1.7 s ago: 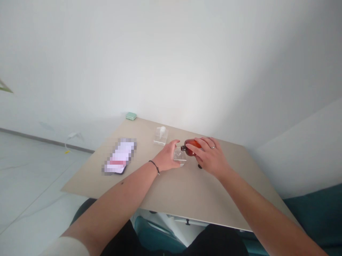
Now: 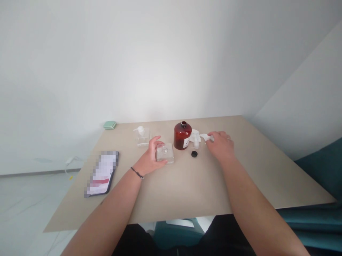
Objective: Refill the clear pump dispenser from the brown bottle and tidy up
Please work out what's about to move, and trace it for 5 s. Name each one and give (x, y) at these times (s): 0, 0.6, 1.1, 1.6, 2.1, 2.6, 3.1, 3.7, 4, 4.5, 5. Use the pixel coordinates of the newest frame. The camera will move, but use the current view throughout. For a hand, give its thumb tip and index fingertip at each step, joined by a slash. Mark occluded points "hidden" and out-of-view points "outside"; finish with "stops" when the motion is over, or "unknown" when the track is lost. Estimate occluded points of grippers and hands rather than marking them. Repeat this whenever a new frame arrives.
white pump head: (197, 142) (197, 142) (197, 142) (197, 142) (197, 142) (197, 142) hidden hidden hidden (202, 137) (204, 133)
crumpled white tissue: (208, 137) (208, 138) (173, 148) (158, 154) (169, 152) (198, 144) (198, 152) hidden hidden hidden (213, 149)
left hand: (167, 162)/(159, 137) (166, 162)/(159, 137) (169, 167)/(161, 138) (170, 168)/(162, 137) (168, 162)/(158, 136) stops
right hand: (209, 140)/(208, 136) (211, 140)/(207, 135) (176, 147)/(167, 147) (161, 159)/(164, 158) (172, 153)/(168, 154) (196, 143)/(191, 142) (200, 155)/(194, 147) (201, 147)/(193, 144) (203, 146)/(195, 145) (207, 141)/(203, 138) (205, 131)/(202, 127)

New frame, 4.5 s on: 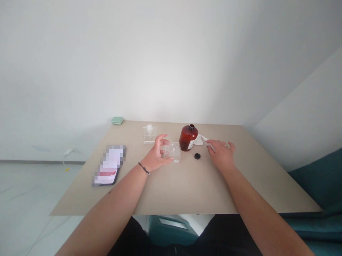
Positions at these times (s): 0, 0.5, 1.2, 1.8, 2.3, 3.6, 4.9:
white pump head: (206, 142) (214, 136) (176, 141) (176, 146) (175, 150) stops
left hand: (174, 159)/(166, 136) (175, 161)/(168, 137) (177, 162)/(168, 136) (177, 164)/(169, 137) (173, 167)/(171, 141) (174, 167)/(172, 141) (174, 165)/(178, 146)
right hand: (210, 145)/(206, 142) (214, 135)/(211, 132) (178, 143)/(174, 141) (174, 151)/(175, 146) (171, 154)/(172, 148) stops

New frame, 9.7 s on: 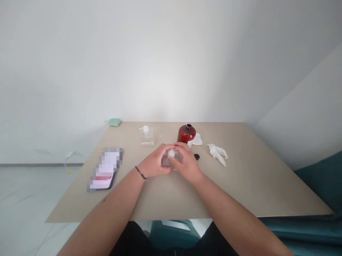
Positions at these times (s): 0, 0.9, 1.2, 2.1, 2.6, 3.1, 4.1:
clear square dispenser bottle: (170, 159) (169, 155) (166, 155) (167, 151) (166, 154) (169, 155) (168, 158)
white pump head: (172, 153) (171, 145) (171, 144) (171, 141) (169, 147) (174, 144) (166, 147)
crumpled white tissue: (218, 154) (184, 156) (171, 154) (181, 150) (182, 157) (185, 159) (184, 156)
left hand: (170, 167)/(175, 148) (173, 164)/(163, 137) (171, 163)/(161, 138) (171, 157)/(162, 141) (171, 165)/(166, 145) (167, 160)/(167, 141) (169, 169)/(165, 144)
right hand: (170, 156)/(172, 151) (191, 160)/(184, 153) (175, 154)/(168, 146) (177, 145)/(173, 140) (174, 149)/(168, 142) (180, 148)/(175, 143) (177, 145)/(169, 141)

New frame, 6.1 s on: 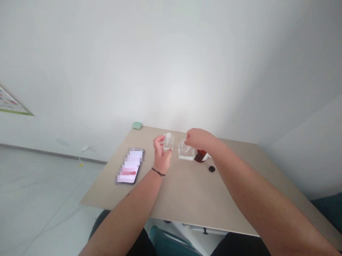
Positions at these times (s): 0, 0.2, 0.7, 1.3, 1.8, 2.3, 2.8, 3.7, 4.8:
brown bottle with white label: (201, 155) (201, 155) (201, 155) (201, 155) (201, 155) (201, 155) (205, 150) (199, 178) (205, 171)
clear square dispenser bottle: (186, 150) (184, 146) (180, 146) stops
black bottle cap: (212, 169) (212, 169) (212, 169) (212, 169) (212, 169) (210, 168) (225, 157) (211, 162) (217, 166)
left hand: (171, 149)/(164, 138) (162, 141)/(157, 137) (162, 139)/(160, 139) (166, 142)/(160, 137) (188, 160)/(187, 148) (193, 164)/(192, 150) (210, 157)/(197, 138) (204, 175)/(203, 168) (207, 185)/(206, 162)
right hand: (187, 145)/(188, 145) (185, 141)/(185, 141) (179, 139)/(179, 137) (235, 131)/(229, 131) (212, 157)/(207, 144) (210, 168)/(208, 167) (221, 156)/(221, 154) (215, 161)/(204, 156) (221, 169)/(211, 159)

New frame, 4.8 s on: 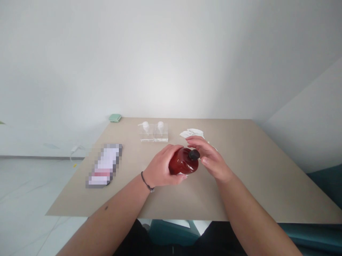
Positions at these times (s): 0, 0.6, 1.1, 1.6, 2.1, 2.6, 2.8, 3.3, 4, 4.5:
brown bottle with white label: (183, 161) (182, 161) (182, 161) (175, 157) (175, 151) (182, 160) (183, 163) (184, 163) (173, 155) (164, 144)
crumpled white tissue: (216, 156) (216, 156) (209, 154) (205, 153) (189, 146) (195, 146) (194, 147) (195, 144) (200, 142) (203, 142)
black bottle cap: (194, 154) (193, 154) (192, 155) (180, 138) (184, 141) (191, 142) (190, 144) (188, 142) (163, 134) (155, 128)
left hand: (186, 176)/(185, 150) (185, 175)/(185, 149) (186, 176)/(186, 149) (179, 158)/(171, 138) (182, 160)/(173, 143) (181, 158)/(176, 137) (190, 174)/(178, 148) (190, 169)/(179, 141) (172, 156)/(165, 136) (168, 145)/(155, 129)
right hand: (198, 158)/(188, 146) (196, 158)/(187, 148) (196, 157)/(187, 149) (201, 150)/(202, 147) (189, 144)/(183, 136) (194, 143)/(186, 136) (193, 145)/(185, 138) (195, 144)/(187, 136) (184, 147)/(172, 148) (200, 142)/(197, 137)

